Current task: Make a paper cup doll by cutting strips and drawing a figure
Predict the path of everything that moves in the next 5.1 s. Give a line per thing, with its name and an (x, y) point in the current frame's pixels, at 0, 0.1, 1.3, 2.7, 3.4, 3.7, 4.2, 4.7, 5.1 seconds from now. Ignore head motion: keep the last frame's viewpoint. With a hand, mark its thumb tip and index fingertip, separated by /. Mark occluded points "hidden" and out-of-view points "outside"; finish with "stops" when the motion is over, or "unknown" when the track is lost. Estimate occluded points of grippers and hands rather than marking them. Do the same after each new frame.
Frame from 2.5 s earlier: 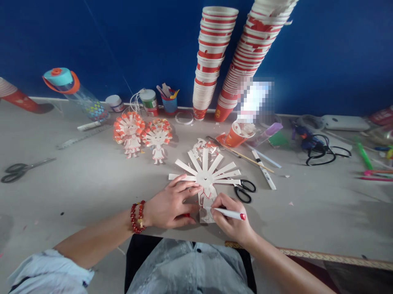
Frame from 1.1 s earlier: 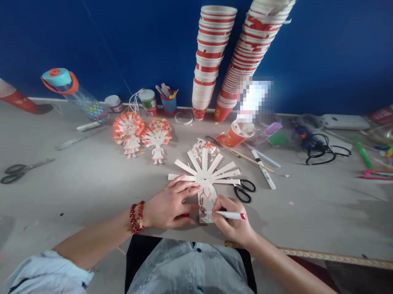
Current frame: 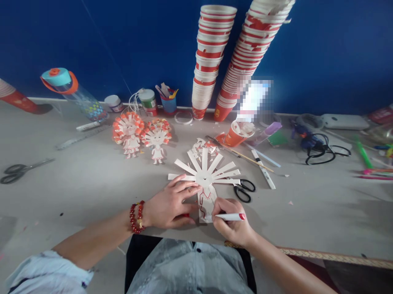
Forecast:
white marker with red end: (228, 216) (228, 216) (237, 226) (234, 226) (237, 225) (237, 224) (237, 223) (238, 220) (234, 219)
left hand: (195, 224)/(200, 210) (195, 225)/(200, 211) (196, 238)/(199, 224) (196, 238)/(199, 228) (197, 239)/(199, 227) (197, 239)/(199, 228) (196, 238)/(199, 228) (198, 240)/(200, 225) (201, 229)/(204, 214)
right hand: (217, 217)/(220, 221) (217, 217)/(220, 222) (224, 220)/(223, 225) (223, 224)/(222, 228) (225, 222)/(224, 227) (224, 220)/(225, 226) (223, 217)/(223, 223) (225, 211)/(218, 203) (222, 209)/(215, 202)

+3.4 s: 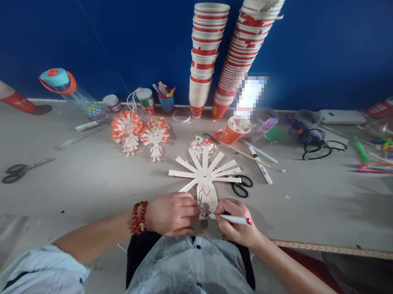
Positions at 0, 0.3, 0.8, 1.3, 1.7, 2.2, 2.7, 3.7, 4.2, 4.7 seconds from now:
white marker with red end: (233, 219) (234, 218) (233, 217) (234, 214) (231, 212) (243, 215) (234, 217) (233, 218) (235, 219) (236, 220)
left hand: (195, 233)/(198, 222) (195, 233)/(197, 223) (194, 232)/(197, 223) (196, 234)/(198, 220) (199, 223)/(202, 209) (201, 213)/(204, 206) (201, 214)/(206, 206) (202, 217)/(207, 207) stops
right hand: (222, 216)/(221, 221) (221, 214)/(222, 220) (221, 211)/(221, 217) (222, 206)/(215, 198) (219, 203)/(212, 197) (226, 208)/(224, 210) (220, 213)/(220, 218) (220, 213)/(220, 217) (221, 214)/(222, 219) (222, 216)/(223, 220)

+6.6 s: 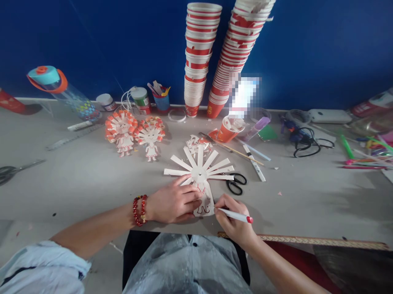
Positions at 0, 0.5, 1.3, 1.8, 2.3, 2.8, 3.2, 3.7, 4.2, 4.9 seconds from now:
white marker with red end: (234, 215) (234, 216) (235, 215) (235, 214) (236, 214) (238, 210) (232, 199) (230, 199) (230, 200) (232, 201)
right hand: (219, 207)/(220, 214) (219, 209)/(220, 215) (219, 207)/(220, 214) (220, 206)/(221, 214) (222, 205)/(223, 215) (224, 202)/(224, 210) (217, 194)/(220, 199) (216, 194)/(217, 198) (217, 196)/(218, 201) (219, 199)/(220, 204)

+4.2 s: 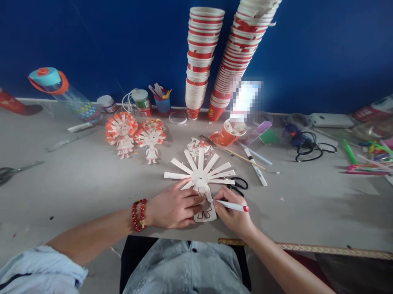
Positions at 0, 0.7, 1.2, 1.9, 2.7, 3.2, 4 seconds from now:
white marker with red end: (231, 205) (233, 207) (236, 209) (229, 197) stops
right hand: (218, 201)/(219, 206) (220, 204)/(221, 210) (222, 206)/(225, 213) (216, 191)/(216, 196) (214, 191)/(215, 196) (215, 193)/(217, 198) (218, 194)/(219, 199)

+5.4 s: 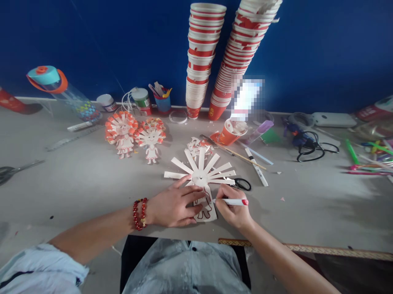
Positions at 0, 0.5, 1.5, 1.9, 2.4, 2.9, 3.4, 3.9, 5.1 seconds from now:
white marker with red end: (233, 202) (233, 202) (232, 202) (231, 202) (233, 202) (230, 201) (230, 201) (232, 202) (246, 202)
left hand: (197, 221)/(204, 208) (198, 221)/(204, 208) (198, 222)/(203, 209) (198, 221)/(204, 209) (198, 221)/(204, 208) (197, 221)/(203, 208) (197, 221)/(203, 208) (197, 221)/(203, 209) (191, 203)/(192, 202)
right hand: (220, 199)/(223, 205) (219, 201)/(224, 206) (219, 201)/(223, 207) (218, 201)/(222, 206) (219, 199)/(221, 204) (217, 197)/(218, 203) (218, 198)/(220, 203) (218, 200)/(221, 206) (233, 192)/(231, 193)

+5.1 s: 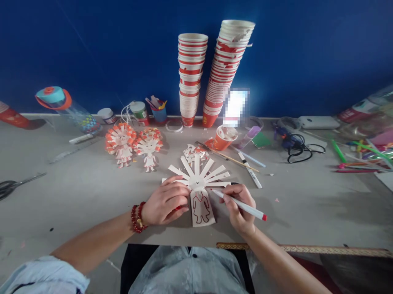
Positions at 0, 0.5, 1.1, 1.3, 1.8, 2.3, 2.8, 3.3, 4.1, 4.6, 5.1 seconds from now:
white marker with red end: (239, 204) (237, 205) (236, 203) (231, 205) (234, 192) (236, 195) (230, 194) (230, 201) (227, 203) (228, 202) (241, 209)
small red marker cap: (181, 207) (180, 205) hidden hidden hidden (187, 192) (184, 188) (188, 199) (192, 199) (191, 196) hidden
left hand: (187, 208)/(188, 207) (186, 203)/(182, 205) (185, 199)/(188, 197) (188, 198)/(189, 197) (198, 187)/(196, 188) (194, 192)/(192, 195) (187, 187)/(188, 189) (199, 201)/(186, 200) (194, 198)/(193, 201) (190, 196)/(194, 196) (186, 216)/(197, 219)
right hand: (226, 195)/(225, 197) (224, 197)/(224, 199) (221, 196)/(221, 199) (214, 202)/(214, 202) (222, 188)/(220, 192) (224, 190)/(220, 192) (216, 190)/(215, 194) (217, 196)/(214, 200) (214, 199)/(212, 203) (216, 197)/(214, 202) (225, 203)/(223, 205)

